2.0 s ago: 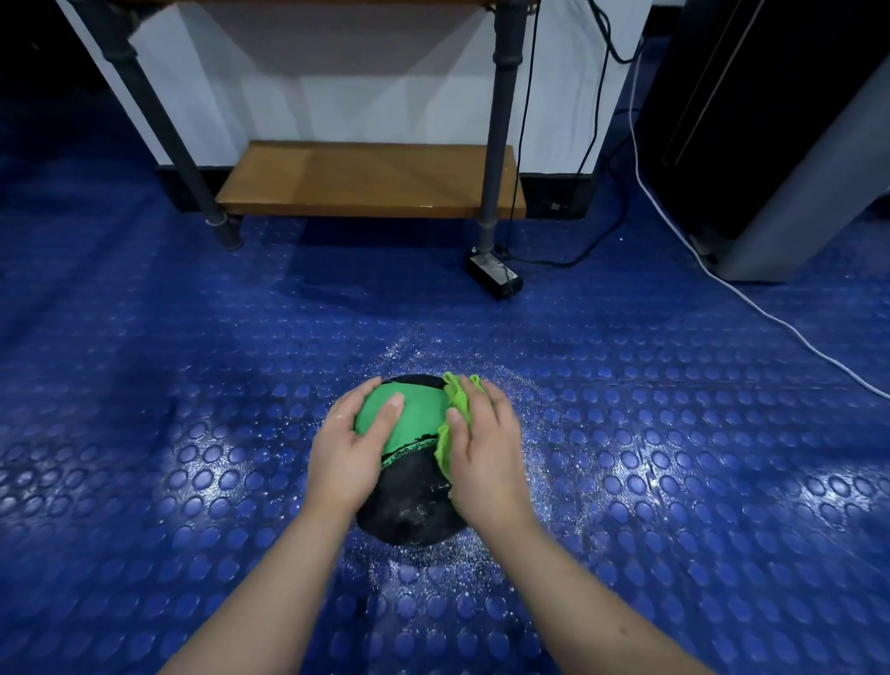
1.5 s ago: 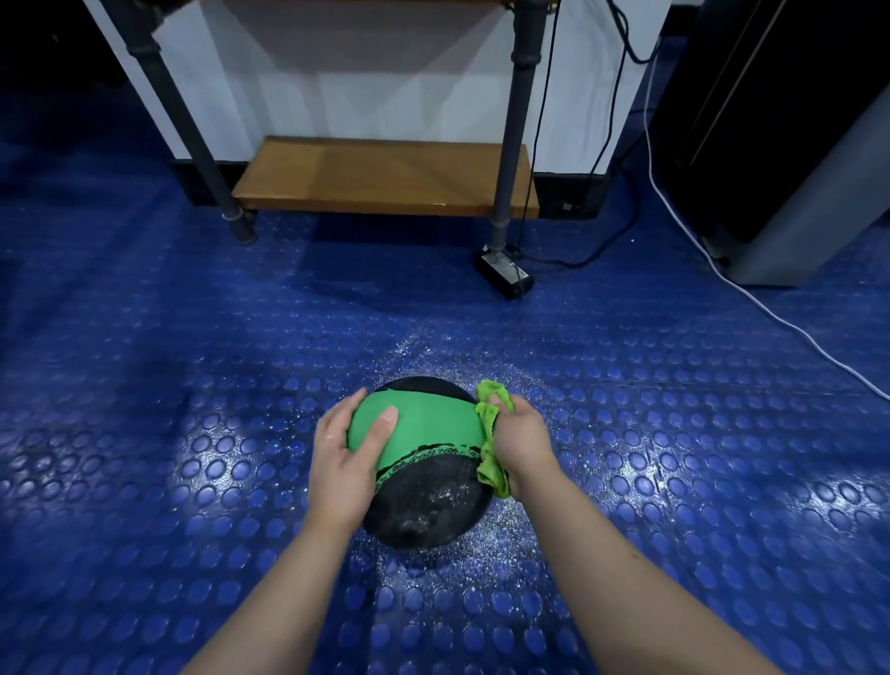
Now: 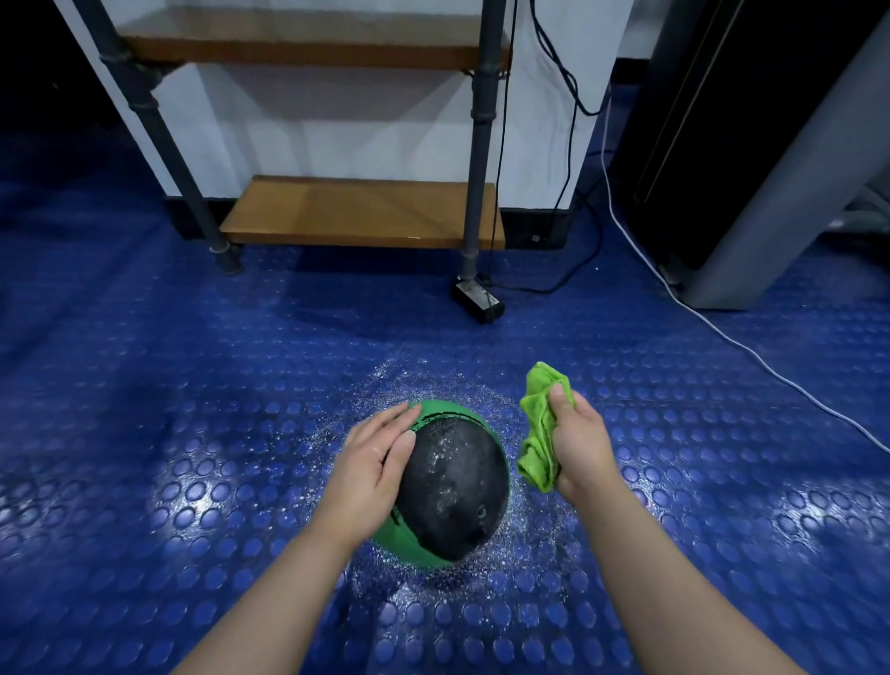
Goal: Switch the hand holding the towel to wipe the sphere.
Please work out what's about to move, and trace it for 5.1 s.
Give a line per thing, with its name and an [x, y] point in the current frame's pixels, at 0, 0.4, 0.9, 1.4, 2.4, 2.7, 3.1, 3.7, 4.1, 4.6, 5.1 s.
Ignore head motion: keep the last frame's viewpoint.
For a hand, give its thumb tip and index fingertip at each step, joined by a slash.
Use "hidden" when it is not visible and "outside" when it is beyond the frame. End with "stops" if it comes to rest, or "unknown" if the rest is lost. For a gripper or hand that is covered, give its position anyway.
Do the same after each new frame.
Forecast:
green and black medicine ball: [437, 483] [438, 469] [434, 475] [450, 485] [457, 484] [463, 488] [448, 487] [463, 485] [435, 488] [435, 487] [414, 472]
lime green towel: [541, 426] [535, 443] [432, 441] [473, 437] [466, 445] [485, 438] [463, 456] [490, 439] [468, 445] [527, 438] [433, 440]
left hand: [408, 432]/[420, 404] [392, 420]/[394, 420] [388, 420]/[395, 404] [411, 438]/[414, 411] [436, 427]/[439, 404] [437, 438]/[440, 412] [423, 434]/[430, 411] [427, 438]/[426, 413] [382, 437]/[395, 417] [423, 420]/[408, 400] [385, 408]/[371, 402]
right hand: [554, 387]/[534, 390] [546, 401]/[527, 403] [421, 420]/[421, 384] [467, 392]/[470, 390] [457, 440]/[455, 410] [476, 397]/[477, 397] [453, 471]/[450, 435] [485, 395]/[484, 393] [464, 400]/[464, 391] [536, 398]/[522, 392] [432, 403]/[437, 387]

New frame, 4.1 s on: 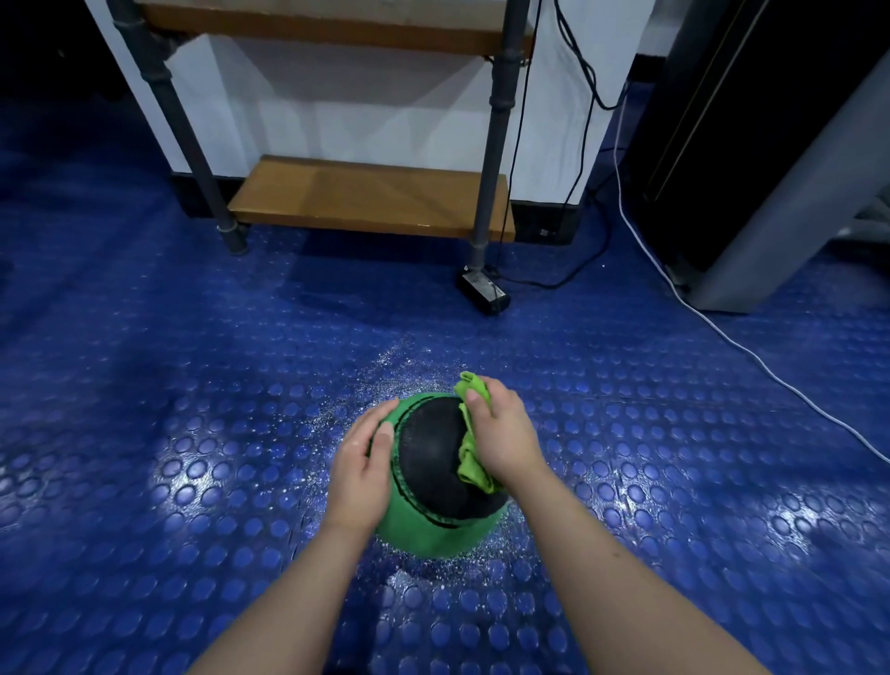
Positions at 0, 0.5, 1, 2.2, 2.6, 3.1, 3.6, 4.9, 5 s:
green and black medicine ball: [438, 475] [439, 474] [418, 459] [425, 474] [398, 480] [453, 471] [442, 466] [449, 466] [453, 468]
lime green towel: [473, 434] [532, 429] [438, 427] [478, 438] [471, 467] [515, 459] [444, 427] [462, 439] [468, 444]
left hand: [388, 422]/[400, 404] [430, 407]/[415, 387] [391, 394]/[377, 388] [395, 423]/[391, 400] [345, 429]/[352, 429] [400, 407]/[404, 410] [416, 409]/[419, 388] [429, 400]/[422, 379] [437, 402]/[435, 383]
right hand: [471, 389]/[470, 381] [542, 390]/[528, 384] [439, 391]/[444, 375] [471, 392]/[470, 396] [469, 426]/[457, 427] [521, 405]/[503, 411] [444, 403]/[443, 387] [462, 413]/[456, 389] [468, 416]/[458, 396]

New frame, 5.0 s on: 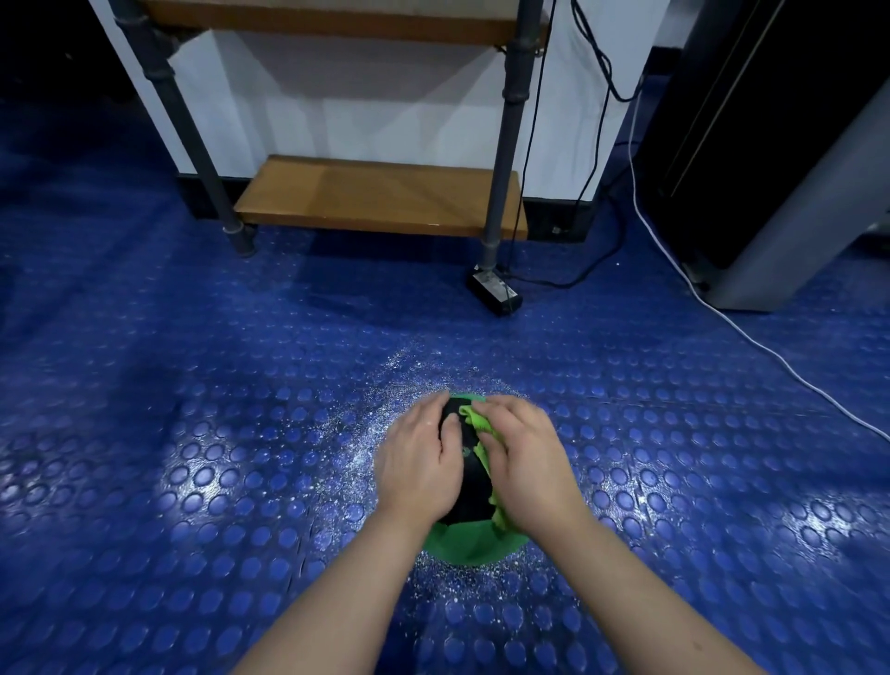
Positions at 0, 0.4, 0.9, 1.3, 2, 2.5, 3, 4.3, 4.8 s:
green and black medicine ball: [467, 479] [474, 479] [465, 470] [455, 463] [456, 467] [458, 467] [445, 471] [401, 479] [441, 489]
lime green towel: [483, 454] [479, 440] [518, 497] [517, 499] [487, 430] [510, 421] [468, 433] [500, 483] [522, 497]
left hand: [450, 409]/[447, 389] [444, 409]/[443, 392] [429, 396]/[434, 383] [400, 393]/[403, 400] [438, 408]/[406, 395] [430, 410]/[404, 395] [423, 419]/[403, 402] [334, 439]/[354, 432] [403, 468]/[390, 440]
right hand: [483, 424]/[472, 403] [473, 404]/[459, 392] [518, 467]/[509, 432] [516, 454]/[507, 433] [504, 378]/[501, 382] [534, 378]/[525, 389] [471, 394]/[478, 376] [522, 444]/[503, 442] [545, 457]/[522, 451]

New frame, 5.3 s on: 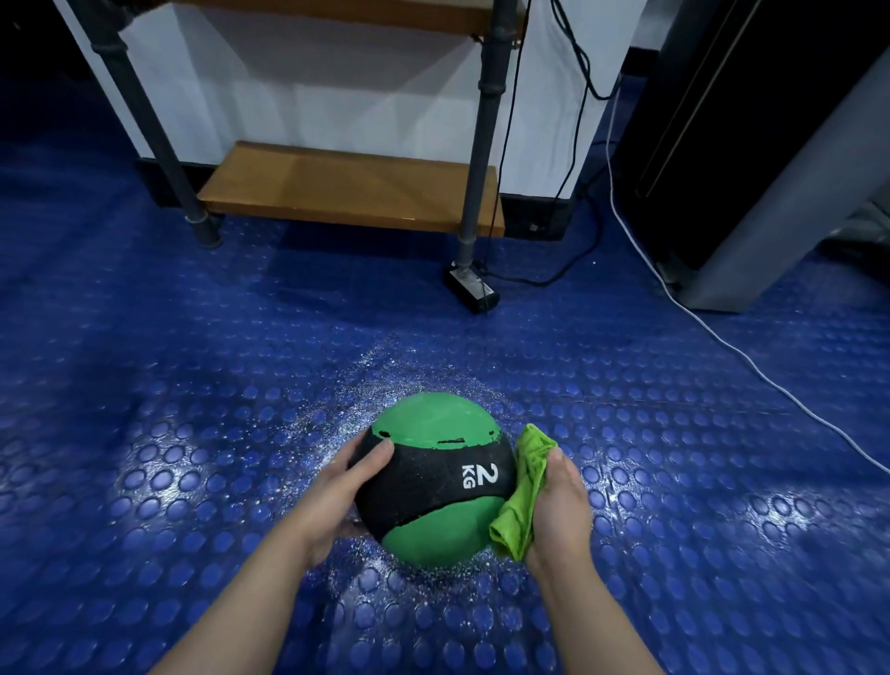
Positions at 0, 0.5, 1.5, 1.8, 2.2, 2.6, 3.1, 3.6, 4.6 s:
green and black medicine ball: [437, 480] [392, 472] [419, 469] [432, 465] [427, 463] [422, 467] [425, 471] [413, 492] [414, 479]
lime green towel: [523, 494] [484, 479] [444, 448] [468, 452] [442, 437] [470, 462] [497, 471] [456, 476] [457, 441]
left hand: [394, 443]/[391, 423] [362, 441]/[335, 421] [389, 420]/[378, 382] [470, 524]/[398, 387] [460, 514]/[386, 383] [461, 520]/[377, 391] [449, 544]/[380, 401] [455, 555]/[372, 397] [441, 537]/[382, 389]
right hand: [551, 454]/[534, 445] [509, 431]/[493, 422] [435, 443]/[431, 413] [456, 412]/[451, 389] [445, 456]/[426, 426] [464, 415]/[457, 396] [499, 420]/[498, 409] [456, 435]/[457, 398] [477, 387]/[470, 399]

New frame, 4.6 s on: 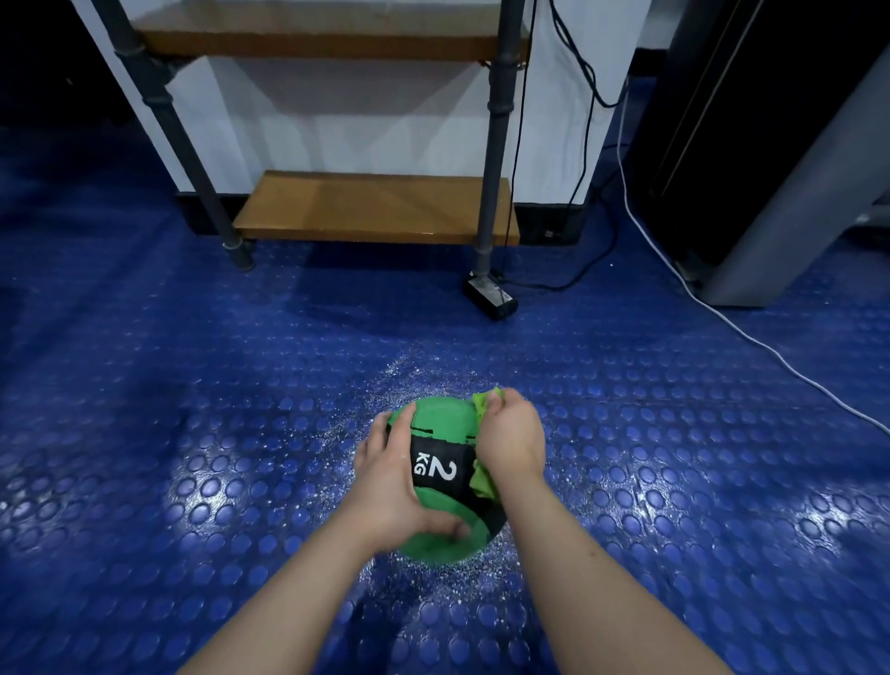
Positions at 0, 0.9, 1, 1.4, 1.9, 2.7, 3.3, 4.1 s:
green and black medicine ball: [444, 479] [407, 461] [411, 458] [429, 458] [417, 448] [422, 502] [473, 492] [483, 498]
lime green towel: [483, 443] [453, 448] [464, 442] [477, 481] [481, 475] [497, 483] [545, 498] [479, 455]
left hand: [472, 532]/[409, 395] [414, 497]/[364, 397] [420, 495]/[371, 395] [447, 476]/[376, 389] [431, 452]/[370, 395] [399, 571]/[360, 434] [471, 551]/[427, 436] [516, 558]/[423, 417]
right hand: [500, 390]/[494, 402] [461, 404]/[456, 385] [478, 395]/[466, 399] [498, 441]/[495, 419] [490, 437]/[488, 405] [502, 433]/[490, 426] [561, 451]/[534, 452] [461, 418]/[457, 413]

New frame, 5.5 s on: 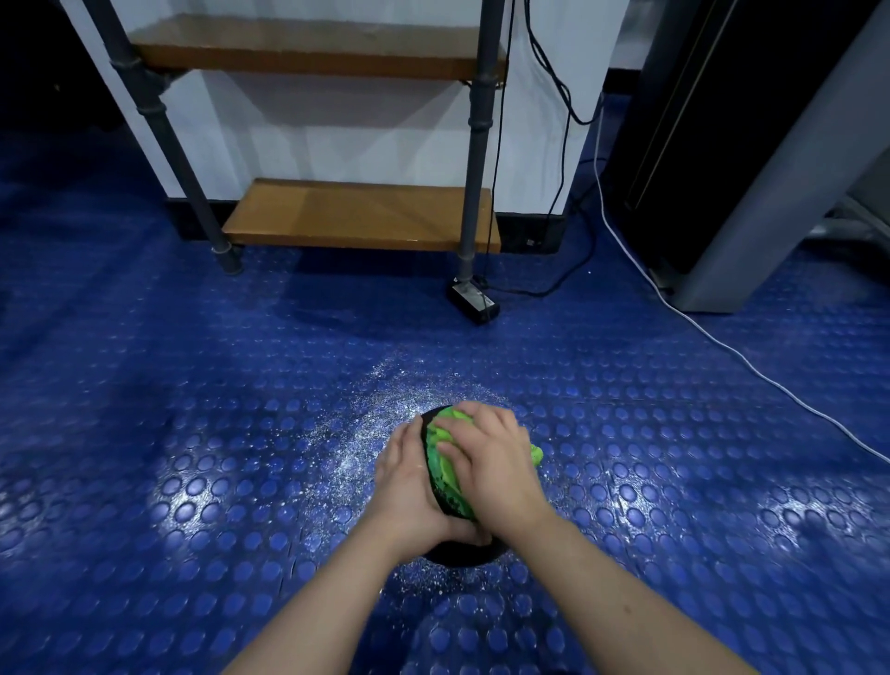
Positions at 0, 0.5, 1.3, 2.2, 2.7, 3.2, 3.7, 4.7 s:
green and black medicine ball: [462, 486] [471, 484] [472, 496] [454, 495] [436, 476] [451, 477] [465, 481] [467, 487]
lime green towel: [459, 445] [483, 436] [523, 465] [498, 447] [489, 428] [496, 440] [527, 470] [494, 422]
left hand: [492, 538]/[415, 410] [499, 534]/[413, 409] [493, 567]/[410, 427] [454, 568]/[399, 432] [458, 529]/[377, 422] [477, 530]/[394, 416] [490, 539]/[420, 408] [490, 555]/[415, 421]
right hand: [440, 439]/[437, 422] [478, 387]/[480, 391] [496, 410]/[498, 427] [473, 404]/[472, 407] [486, 401]/[485, 373] [498, 403]/[497, 401] [527, 444]/[518, 419] [483, 381]/[485, 382]

